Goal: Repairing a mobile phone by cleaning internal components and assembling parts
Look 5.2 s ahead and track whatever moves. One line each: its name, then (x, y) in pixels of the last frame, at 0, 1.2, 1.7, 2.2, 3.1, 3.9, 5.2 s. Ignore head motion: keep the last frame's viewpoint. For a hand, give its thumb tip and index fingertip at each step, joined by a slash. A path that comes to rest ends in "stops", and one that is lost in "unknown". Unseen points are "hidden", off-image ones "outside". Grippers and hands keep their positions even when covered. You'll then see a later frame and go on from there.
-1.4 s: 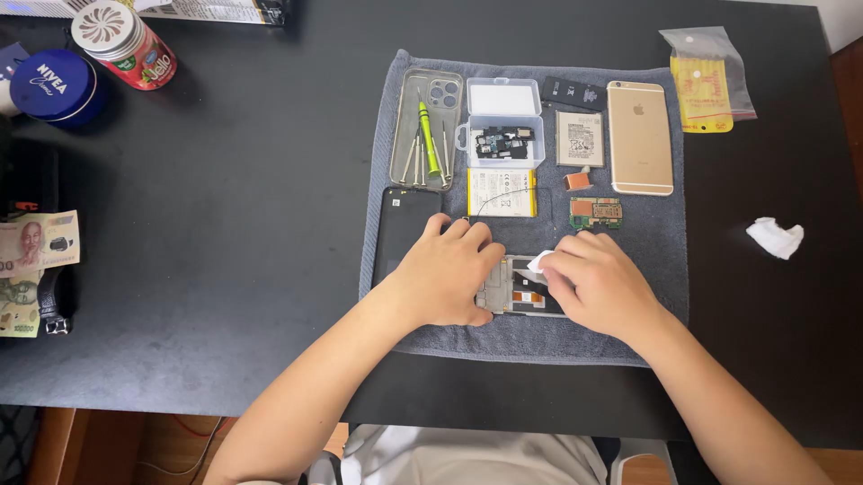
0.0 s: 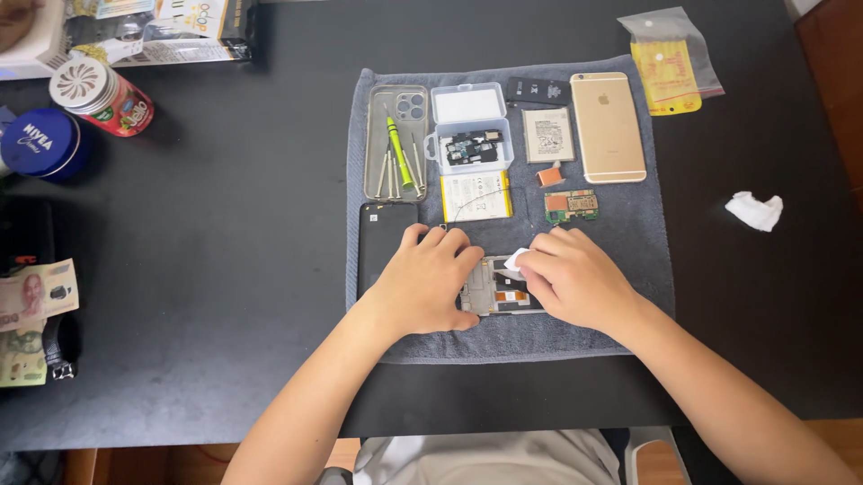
disassembled phone frame: (514, 284) (510, 283) (521, 281) (521, 301) (512, 285) stops
white cleaning wipe: (516, 260) (521, 262) (519, 259) (539, 274) (528, 241) (496, 263) (495, 262)
left hand: (474, 321)/(475, 259) (469, 327)/(470, 258) (479, 321)/(482, 248) (516, 357)/(525, 252) (469, 320)/(465, 246) (481, 318)/(469, 256) (482, 317)/(468, 257)
right hand: (525, 267)/(525, 275) (532, 262)/(534, 272) (532, 263)/(522, 272) (535, 285)/(523, 286) (535, 251)/(524, 251) (504, 264)/(513, 279) (497, 262)/(513, 278)

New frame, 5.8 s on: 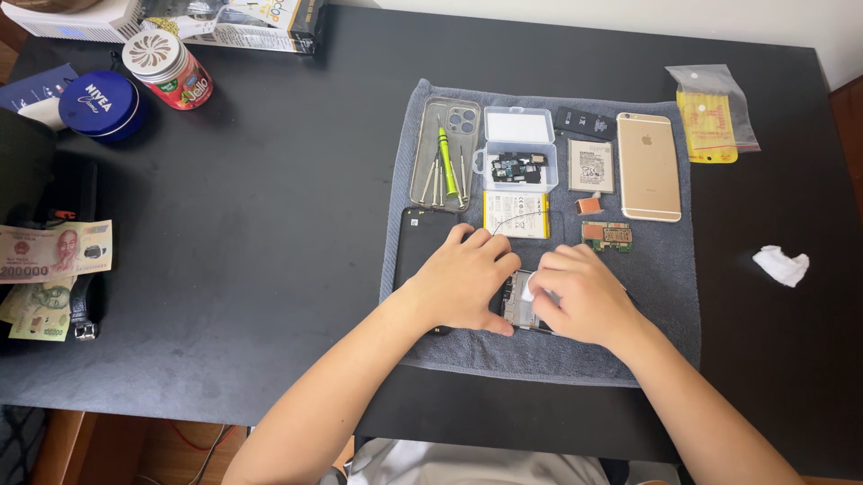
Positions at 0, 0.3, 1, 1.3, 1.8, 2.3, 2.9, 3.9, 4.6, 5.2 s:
right hand: (535, 284)/(543, 302) (528, 278)/(529, 290) (525, 296)/(528, 313) (525, 297)/(529, 311) (524, 296)/(527, 311) (528, 291)/(527, 303) (525, 280)/(521, 288) (526, 280)/(525, 291) (523, 287)/(521, 302) (527, 287)/(528, 303)

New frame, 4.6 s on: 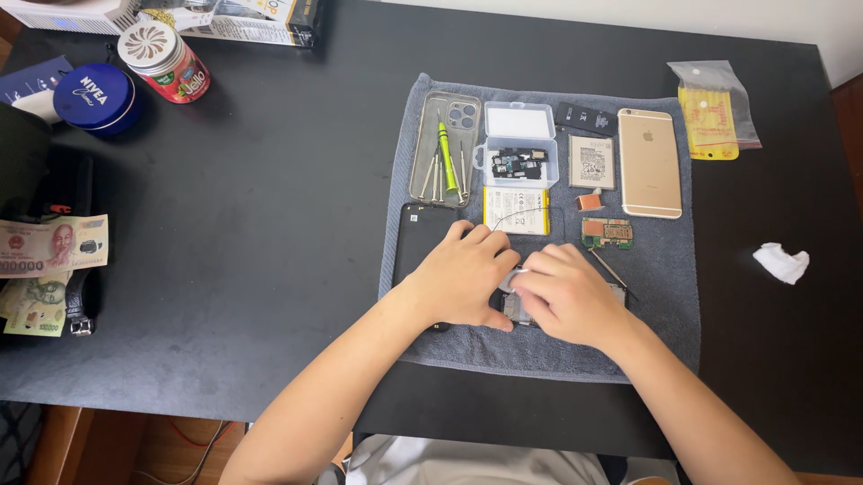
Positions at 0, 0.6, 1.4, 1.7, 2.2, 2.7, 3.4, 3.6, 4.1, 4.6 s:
disassembled phone frame: (537, 302) (536, 302) (538, 301) (539, 302) (540, 302) (540, 302) (552, 286) (560, 282) stops
white cleaning wipe: (511, 280) (516, 280) (523, 277) (524, 280) (526, 274) (525, 273) (554, 277) (522, 289) (523, 301) (522, 302)
right hand: (522, 283)/(520, 298) (526, 283)/(527, 299) (530, 283)/(535, 298) (533, 284)/(534, 299) (536, 277)/(540, 293) (537, 277)/(535, 294) (566, 281)/(552, 292) (532, 298)/(532, 306) (531, 309)/(536, 322) (531, 310)/(538, 324)

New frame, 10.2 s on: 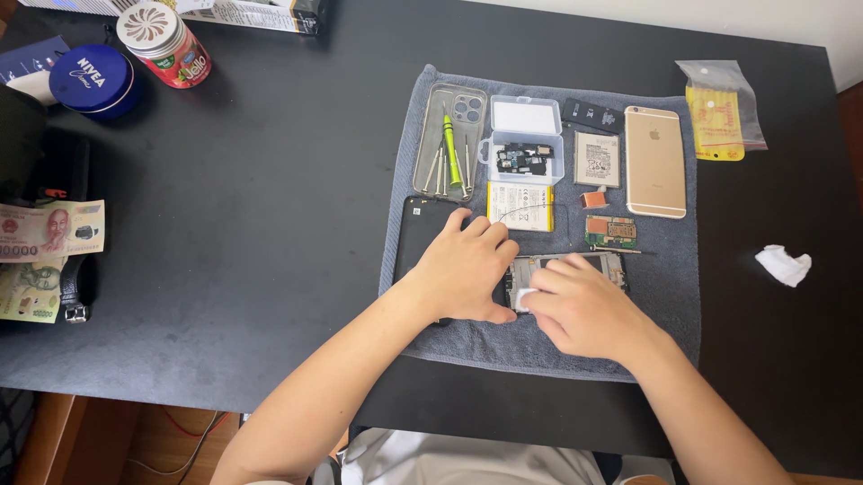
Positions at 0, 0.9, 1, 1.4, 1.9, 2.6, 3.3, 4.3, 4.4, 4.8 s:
white cleaning wipe: (525, 298) (520, 291) (516, 292) (516, 294) (537, 285) (518, 296) (527, 294) (532, 300) (533, 300) (544, 268)
right hand: (533, 305)/(538, 316) (532, 297)/(533, 309) (523, 299)/(524, 310) (526, 300)/(528, 311) (547, 289)/(550, 305) (526, 304)/(529, 314) (538, 297)/(534, 312) (540, 304)/(545, 320) (543, 304)/(551, 319) (557, 277)/(547, 289)

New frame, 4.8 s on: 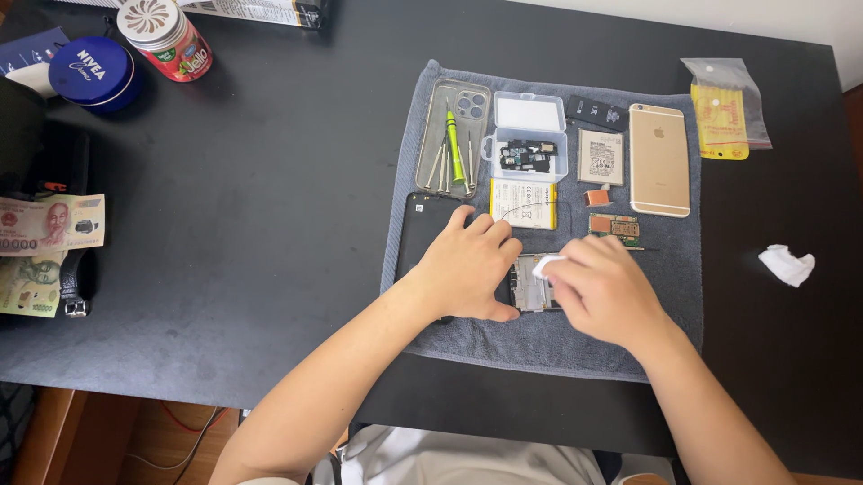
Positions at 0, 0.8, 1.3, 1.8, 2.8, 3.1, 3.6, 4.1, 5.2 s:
white cleaning wipe: (546, 265) (539, 269) (527, 254) (526, 256) (522, 266) (520, 268) (559, 239) (603, 232) (643, 219)
left hand: (517, 315)/(506, 256) (517, 315)/(505, 257) (516, 315)/(504, 258) (516, 314)/(504, 258) (516, 316)/(504, 257) (515, 315)/(506, 255) (516, 316)/(504, 255) (529, 324)/(505, 255) (542, 310)/(542, 240)
right hand: (559, 274)/(549, 287) (546, 275)/(546, 288) (528, 271)/(521, 278) (528, 270)/(523, 275) (530, 272)/(526, 284) (528, 276)/(522, 288) (564, 249)/(557, 254) (602, 233)/(595, 230) (638, 217)/(632, 214)

